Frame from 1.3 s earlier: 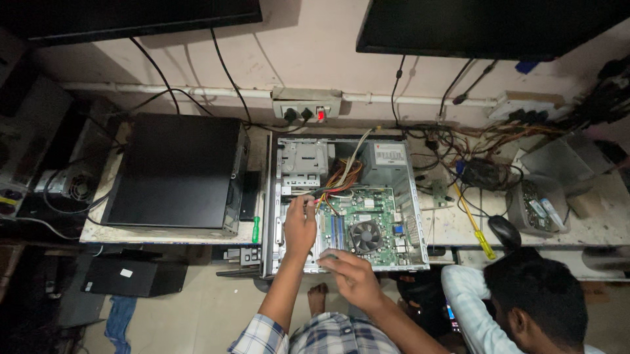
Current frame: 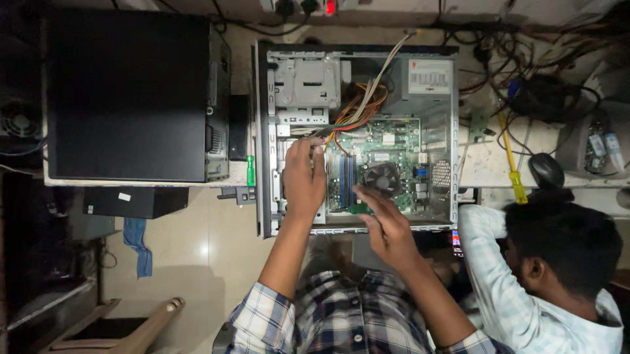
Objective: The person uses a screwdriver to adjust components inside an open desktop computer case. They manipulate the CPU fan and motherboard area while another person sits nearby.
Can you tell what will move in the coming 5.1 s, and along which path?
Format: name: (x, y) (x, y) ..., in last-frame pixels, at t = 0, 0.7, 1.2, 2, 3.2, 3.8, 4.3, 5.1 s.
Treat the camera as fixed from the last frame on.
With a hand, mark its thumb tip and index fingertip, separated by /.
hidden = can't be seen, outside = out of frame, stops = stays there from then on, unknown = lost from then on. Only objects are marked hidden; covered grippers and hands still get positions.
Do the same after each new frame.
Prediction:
small dark-handled hand tool: hidden (332, 218) (341, 216) (355, 212) hidden (347, 212) hidden hidden
right hand: (366, 217)/(360, 195) (334, 230)/(327, 220) (336, 219)/(321, 210) (339, 231)/(330, 218) (340, 232)/(331, 229) (350, 219)/(340, 210) (337, 235)/(324, 230) (341, 225)/(331, 213)

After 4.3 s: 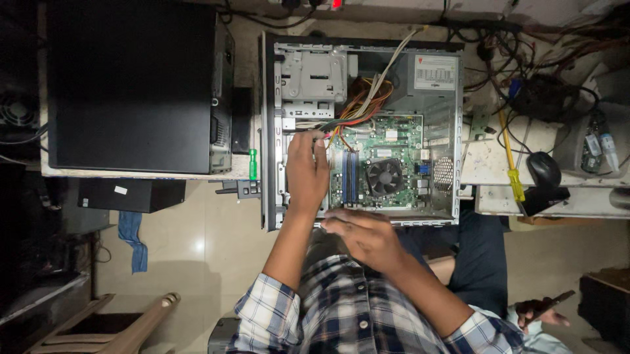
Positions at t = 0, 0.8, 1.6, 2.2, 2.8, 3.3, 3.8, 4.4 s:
right hand: (341, 229)/(328, 223) (345, 219)/(335, 207) (334, 233)/(330, 221) (364, 214)/(350, 204) (352, 230)/(341, 221) (360, 238)/(340, 226) (351, 224)/(338, 212) (340, 223)/(334, 208)

